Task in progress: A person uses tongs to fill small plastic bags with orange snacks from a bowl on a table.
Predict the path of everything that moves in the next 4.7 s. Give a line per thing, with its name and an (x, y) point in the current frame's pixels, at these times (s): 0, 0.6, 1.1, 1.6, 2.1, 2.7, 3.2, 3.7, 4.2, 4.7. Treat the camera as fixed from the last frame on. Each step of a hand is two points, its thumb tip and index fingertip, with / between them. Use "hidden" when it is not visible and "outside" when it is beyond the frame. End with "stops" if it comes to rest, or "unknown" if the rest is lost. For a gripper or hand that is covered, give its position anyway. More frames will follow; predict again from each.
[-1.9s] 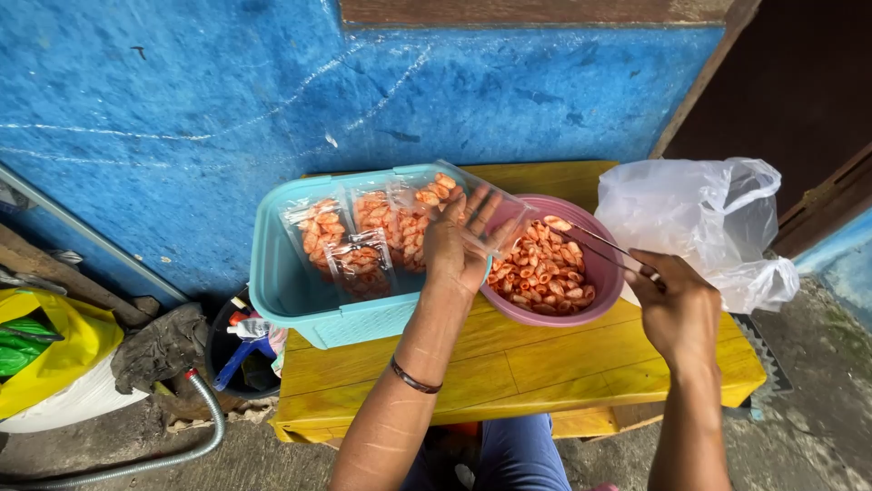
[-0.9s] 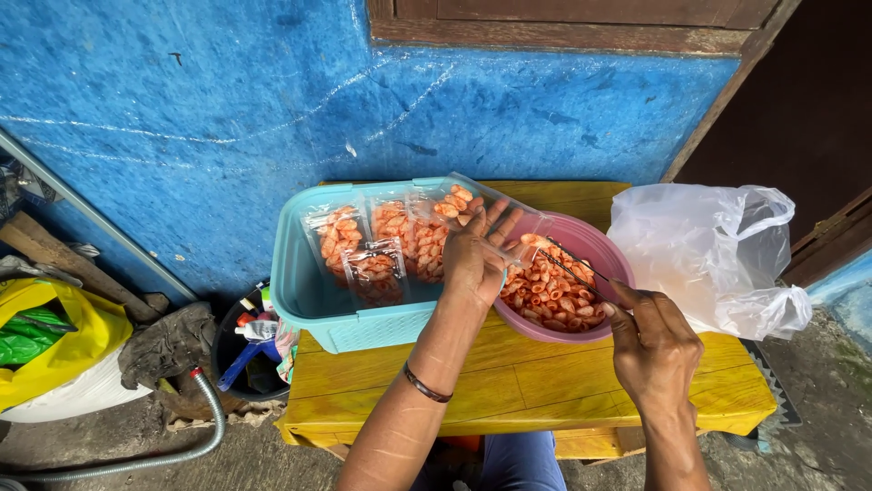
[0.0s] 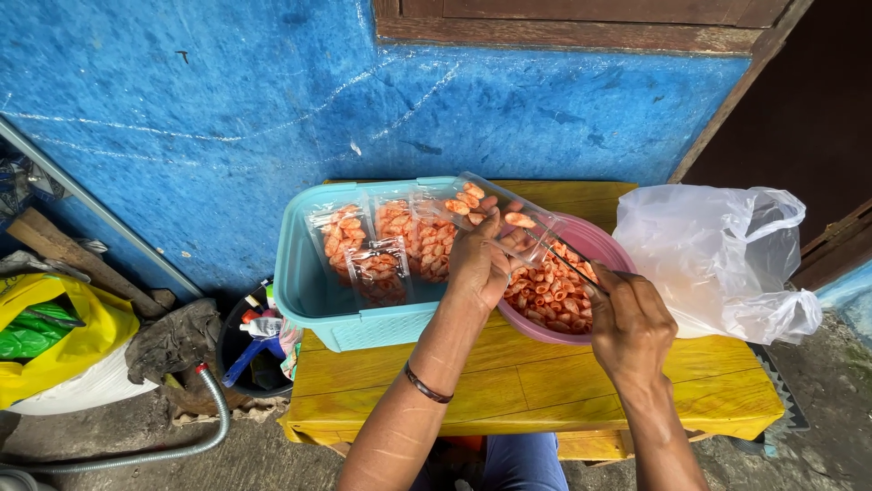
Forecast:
metal tongs: (578, 265) (582, 274) (558, 258) (606, 279) (595, 283) (622, 280) (602, 275) (605, 275) (578, 269) (557, 255)
left hand: (496, 211)/(495, 203) (506, 217)/(496, 207) (518, 213)/(506, 207) (508, 212)/(507, 206) (509, 211)/(513, 207) (487, 207)/(497, 206) (506, 238)/(497, 207) (498, 208)/(502, 217) (502, 208)/(512, 204) (518, 219)/(520, 215)
right hand: (593, 283)/(595, 267) (597, 303)/(609, 272) (566, 279)/(571, 255) (620, 311)/(629, 283) (610, 299)/(611, 283) (638, 303)/(647, 284) (628, 304)/(633, 289) (639, 299)/(640, 287) (609, 293)/(605, 285) (572, 273)/(572, 252)

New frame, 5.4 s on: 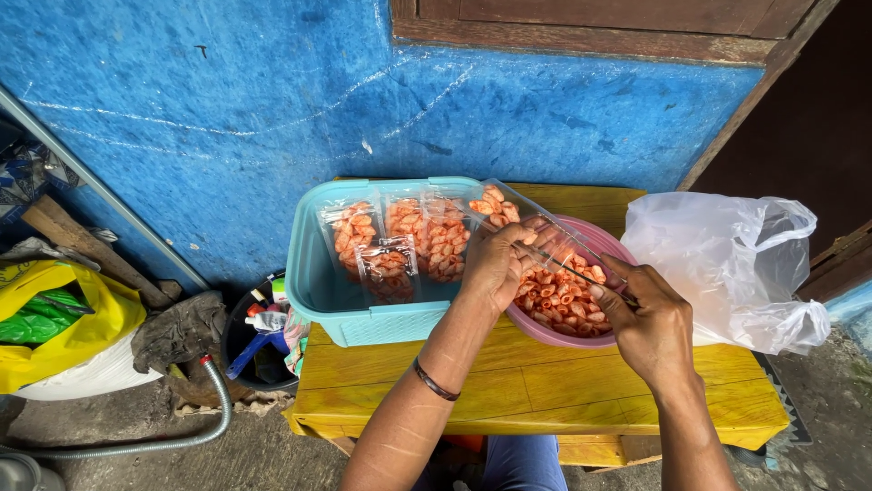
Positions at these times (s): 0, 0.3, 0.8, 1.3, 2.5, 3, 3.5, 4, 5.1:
metal tongs: (579, 263) (582, 261) (584, 268) (596, 276) (594, 265) (604, 277) (585, 267) (590, 271) (616, 303)
small clear plastic snack bag: (522, 226) (523, 223) (521, 224) (525, 230) (524, 226) (527, 221) (530, 222) (526, 218) (509, 214)
left hand: (536, 228)/(529, 217) (543, 233)/(539, 219) (538, 233)/(523, 216) (514, 209)/(515, 210) (539, 238)/(545, 225) (542, 227)/(555, 220) (544, 210)/(550, 217) (533, 216)/(533, 218) (511, 213)/(513, 209)
right hand: (595, 287)/(602, 255) (594, 286)/(601, 254) (596, 304)/(610, 268) (614, 297)/(613, 272) (608, 297)/(615, 264) (626, 304)/(629, 277) (599, 288)/(599, 265) (607, 296)/(611, 272) (635, 333)/(643, 306)

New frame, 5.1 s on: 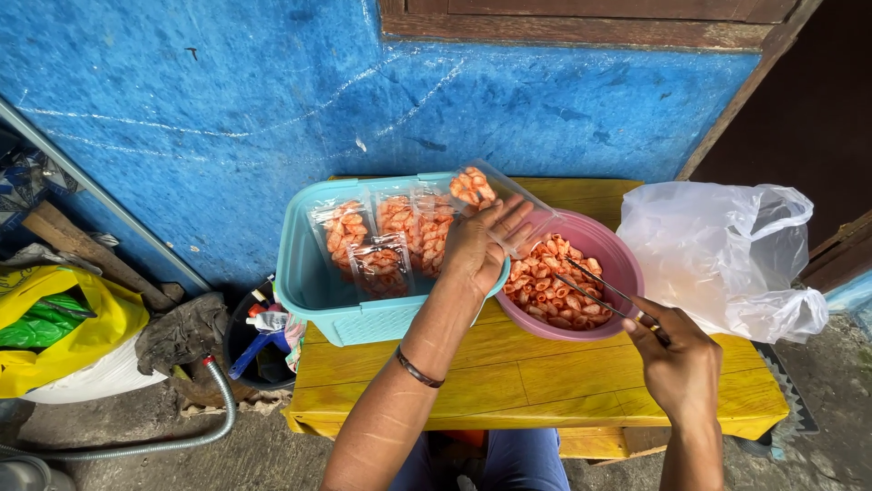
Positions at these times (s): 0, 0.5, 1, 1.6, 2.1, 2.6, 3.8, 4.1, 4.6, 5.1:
metal tongs: (610, 293) (563, 281) (610, 278) (593, 278) (583, 271) (555, 244) (590, 253) (569, 244) (566, 240) (621, 267)
left hand: (503, 206)/(505, 201) (495, 217)/(501, 211) (485, 218)/(487, 212) (485, 214)/(489, 209) (489, 214)/(496, 210) (503, 210)/(496, 207) (510, 190)/(518, 197) (517, 193)/(520, 201) (514, 191)/(517, 197) (500, 188)/(506, 185)
right hand: (630, 323)/(637, 296) (576, 298)/(574, 279) (627, 306)/(639, 283) (611, 304)/(617, 285) (597, 294)/(605, 275) (566, 266)/(572, 249) (607, 271)/(608, 251) (585, 261)/(586, 246) (586, 263)/(590, 242) (638, 298)/(652, 272)

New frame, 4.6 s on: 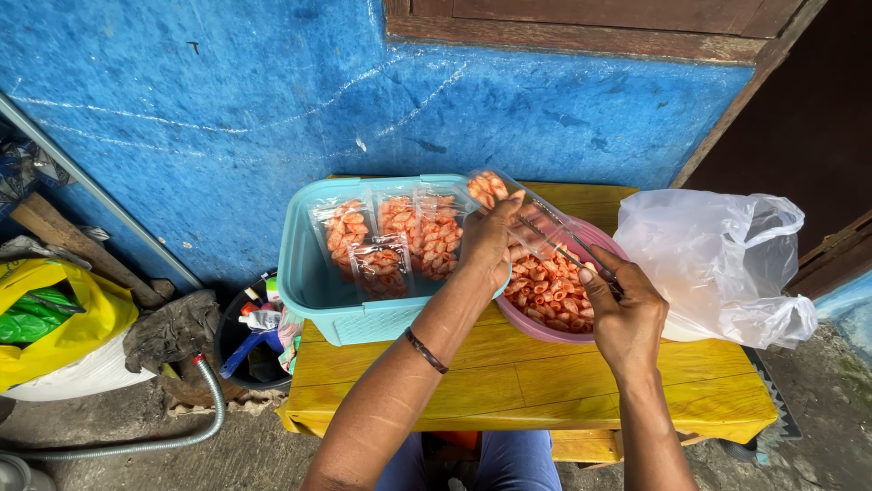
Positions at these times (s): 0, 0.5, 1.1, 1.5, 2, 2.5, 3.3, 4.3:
metal tongs: (570, 245) (623, 273) (586, 283) (595, 283) (623, 294) (630, 291) (619, 280) (700, 269)
small clear plastic snack bag: (516, 214) (503, 206) (487, 215) (486, 216) (481, 221) (486, 216) (506, 221) (508, 182)
left hand: (518, 196)/(520, 202) (504, 192)/(509, 190) (484, 204)/(490, 200) (486, 208)/(489, 202) (480, 209)/(486, 201) (467, 192)/(470, 189) (482, 192)/(467, 185) (473, 202)/(452, 192)
right hand: (589, 269)/(594, 248) (639, 304)/(654, 279) (600, 297)/(604, 283) (614, 298)/(613, 284) (647, 320)/(656, 298) (656, 322)/(666, 300) (638, 308)/(646, 288) (705, 309)/(666, 281)

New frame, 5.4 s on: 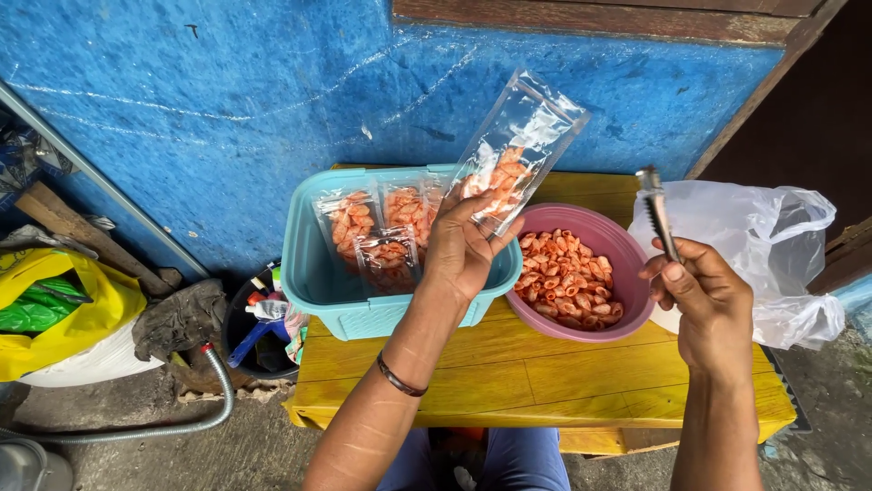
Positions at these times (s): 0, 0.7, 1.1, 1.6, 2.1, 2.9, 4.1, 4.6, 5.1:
metal tongs: (662, 225) (654, 184) (687, 193) (588, 184) (598, 187) (654, 218) (613, 266) (663, 259) (626, 268)
small clear plastic snack bag: (518, 154) (522, 150) (523, 185) (523, 205) (532, 206) (519, 217) (508, 223) (514, 227) (528, 254)
left hand: (489, 199)/(473, 181) (505, 195)/(491, 179) (481, 197)/(470, 175) (502, 213)/(494, 180) (515, 238)/(496, 191) (491, 214)/(495, 200) (470, 193)/(477, 208) (478, 195)/(480, 210) (498, 210)/(504, 226)
right hand: (667, 267)/(664, 247) (660, 222)/(663, 200) (696, 227)/(675, 218) (604, 227)/(587, 210) (616, 232)/(599, 213) (662, 250)/(663, 232) (628, 279)/(620, 262) (686, 285)/(690, 259) (654, 290)/(650, 264)

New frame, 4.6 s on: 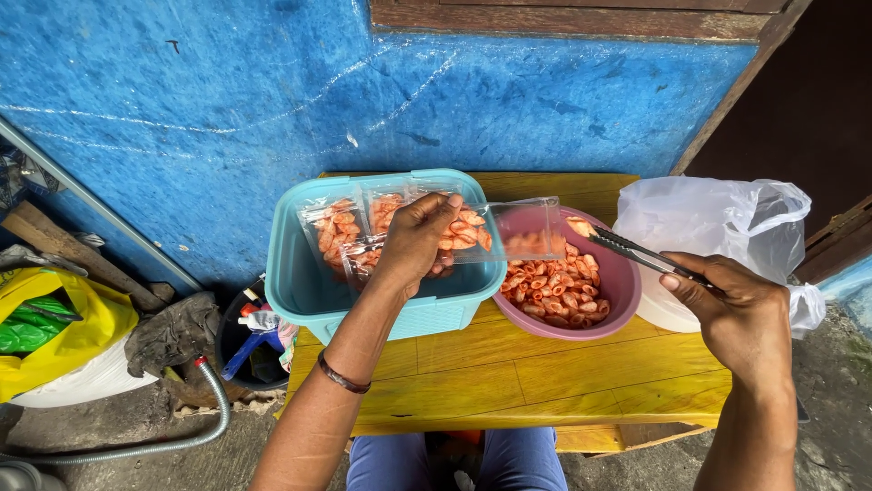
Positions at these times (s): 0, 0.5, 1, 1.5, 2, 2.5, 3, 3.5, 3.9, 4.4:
metal tongs: (643, 255) (606, 265) (591, 265) (568, 264) (615, 258) (585, 255) (574, 253) (585, 259) (564, 252) (574, 296)
small clear plastic snack bag: (496, 229) (510, 256) (516, 259) (517, 264) (502, 246) (486, 235) stops
left hand: (459, 199)/(462, 213) (478, 213)/(486, 229) (481, 223)/(484, 209) (485, 229)/(490, 218) (470, 217)/(471, 209) (446, 206)/(449, 201) (448, 208)/(451, 202) stops
right hand: (667, 280)/(669, 254) (634, 286)/(630, 260) (621, 296)/(622, 254) (592, 284)/(589, 257) (638, 283)/(640, 250) (601, 271)/(599, 258) (579, 260)/(581, 250) (594, 268)/(590, 258) (572, 260)/(565, 257) (598, 311)/(593, 293)

